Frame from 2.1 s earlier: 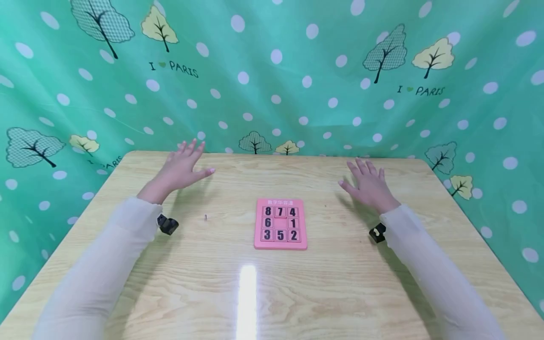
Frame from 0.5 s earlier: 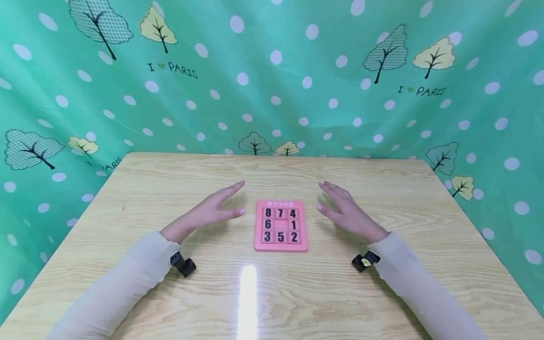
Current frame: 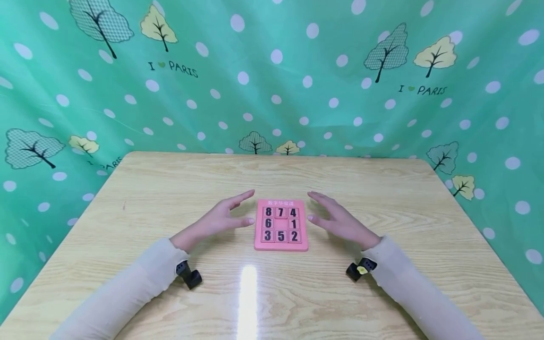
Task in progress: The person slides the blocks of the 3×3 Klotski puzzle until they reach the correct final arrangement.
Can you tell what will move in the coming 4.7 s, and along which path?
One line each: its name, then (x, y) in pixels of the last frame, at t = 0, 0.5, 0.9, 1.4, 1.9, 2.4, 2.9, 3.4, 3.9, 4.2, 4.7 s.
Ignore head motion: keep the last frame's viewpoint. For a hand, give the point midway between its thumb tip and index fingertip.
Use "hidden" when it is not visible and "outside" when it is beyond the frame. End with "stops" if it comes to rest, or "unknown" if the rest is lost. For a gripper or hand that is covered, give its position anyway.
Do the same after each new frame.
pink number 5 tile: (281, 236) (281, 236) (281, 236) (281, 236) (281, 236) (281, 236) (280, 234) (281, 232) (280, 227) stops
left hand: (250, 205) (257, 213) (257, 216) (257, 220) stops
right hand: (307, 205) (301, 211) (294, 221) (287, 231) (284, 236) (282, 237) (281, 236) (280, 233) (280, 228) stops

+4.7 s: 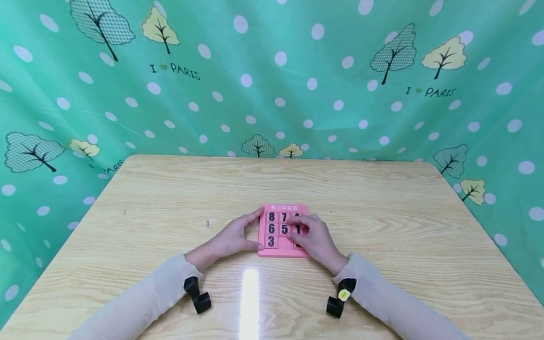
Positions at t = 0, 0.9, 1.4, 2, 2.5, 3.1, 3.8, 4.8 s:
pink number 2 tile: (298, 245) (298, 245) (298, 245) (298, 245) (297, 242) (290, 242) (284, 242) (285, 243)
right hand: (284, 231) (287, 232) (291, 237) (301, 243) (301, 245) (294, 245) (287, 244) (301, 232)

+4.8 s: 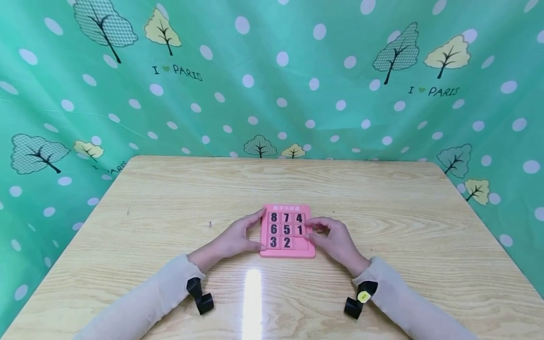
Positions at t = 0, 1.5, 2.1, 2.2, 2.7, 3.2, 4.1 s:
pink number 1 tile: (300, 230) (299, 240) (300, 243) stops
right hand: (303, 232) (303, 241) (303, 246) (305, 245) (304, 229) (302, 219) (302, 222)

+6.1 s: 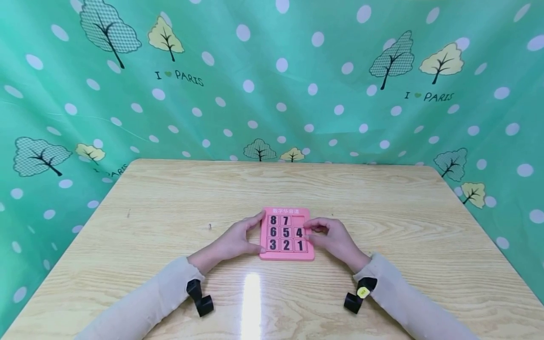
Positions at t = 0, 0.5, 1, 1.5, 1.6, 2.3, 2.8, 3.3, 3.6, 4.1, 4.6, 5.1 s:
pink number 7 tile: (286, 221) (286, 221) (286, 221) (286, 220) (287, 220) (287, 220) (293, 220) (297, 220) (299, 220) (298, 220) (298, 220) hidden
right hand: (303, 233) (293, 226) (283, 218) (278, 220) (278, 220) (277, 220) (284, 221) (288, 221) (290, 221) (288, 219) (274, 219) (265, 218)

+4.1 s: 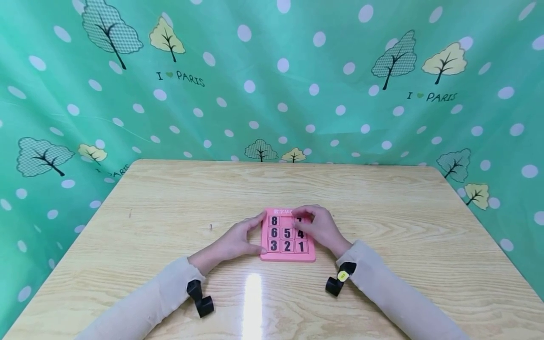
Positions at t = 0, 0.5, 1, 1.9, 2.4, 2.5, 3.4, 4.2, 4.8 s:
pink number 8 tile: (275, 221) (275, 221) (275, 221) (274, 220) (275, 220) (277, 220) (287, 221) stops
right hand: (289, 220) (275, 219) (266, 219) (264, 219) (265, 219) (266, 220) (277, 222) (277, 231) (276, 233)

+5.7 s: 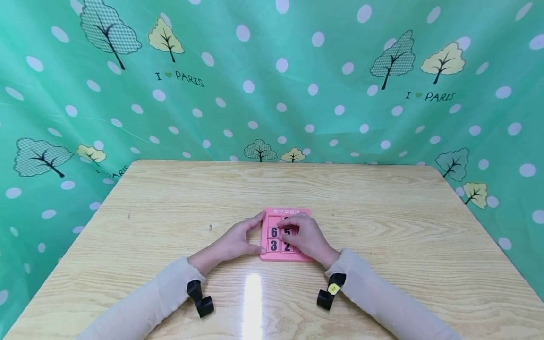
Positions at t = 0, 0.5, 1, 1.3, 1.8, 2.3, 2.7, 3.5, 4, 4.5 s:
pink number 6 tile: (274, 232) (274, 228) (274, 223) stops
pink number 3 tile: (274, 246) (274, 246) (274, 246) (274, 246) (274, 246) (274, 246) (274, 246) (273, 245) (273, 238) (273, 233)
right hand: (274, 233) (275, 229) (274, 223) (274, 222) (275, 224) (276, 242) (276, 248) (275, 246) (274, 239) (273, 235)

